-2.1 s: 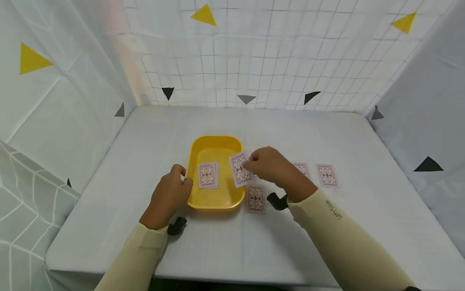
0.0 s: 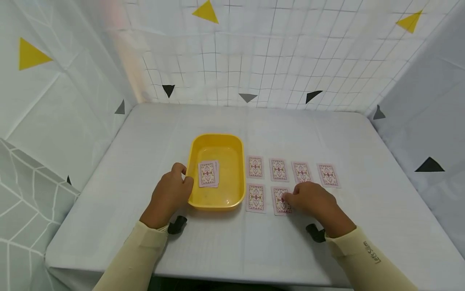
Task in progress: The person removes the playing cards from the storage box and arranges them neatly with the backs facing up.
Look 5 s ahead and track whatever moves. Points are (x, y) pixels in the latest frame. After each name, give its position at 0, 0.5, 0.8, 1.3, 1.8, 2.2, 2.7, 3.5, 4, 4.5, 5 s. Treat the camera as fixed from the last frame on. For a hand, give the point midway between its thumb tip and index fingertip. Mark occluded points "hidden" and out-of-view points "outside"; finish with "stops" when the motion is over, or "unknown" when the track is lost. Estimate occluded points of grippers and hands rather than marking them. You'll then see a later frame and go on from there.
red-backed playing card: (208, 174) (208, 174) (208, 174) (208, 174) (208, 174) (206, 176) (205, 172) (212, 160) (250, 160) (295, 180) (307, 199)
right hand: (294, 200) (276, 172) (260, 167) (234, 161) (213, 162) (213, 166) (217, 177) (223, 165) (259, 164) (302, 186) (316, 207)

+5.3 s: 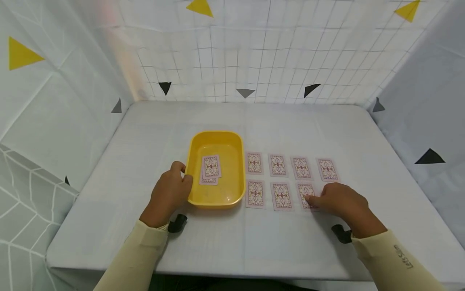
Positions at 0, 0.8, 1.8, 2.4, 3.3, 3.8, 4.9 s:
red-backed playing card: (211, 167) (211, 167) (211, 167) (205, 166) (207, 161) (231, 156) (330, 194)
right hand: (320, 204) (299, 174) (214, 155) (211, 165) (219, 164) (241, 160) (342, 198)

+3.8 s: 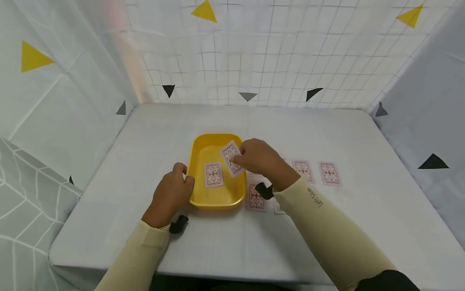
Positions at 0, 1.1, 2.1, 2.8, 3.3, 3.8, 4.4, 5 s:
red-backed playing card: (232, 158) (331, 198) (332, 202) stops
red-backed playing card: (214, 175) (214, 175) (214, 175) (214, 175) (214, 175) (214, 175) (203, 172) (207, 175)
right hand: (242, 162) (343, 202) (343, 196) (290, 167) (241, 152) (211, 158) (213, 174) (219, 168)

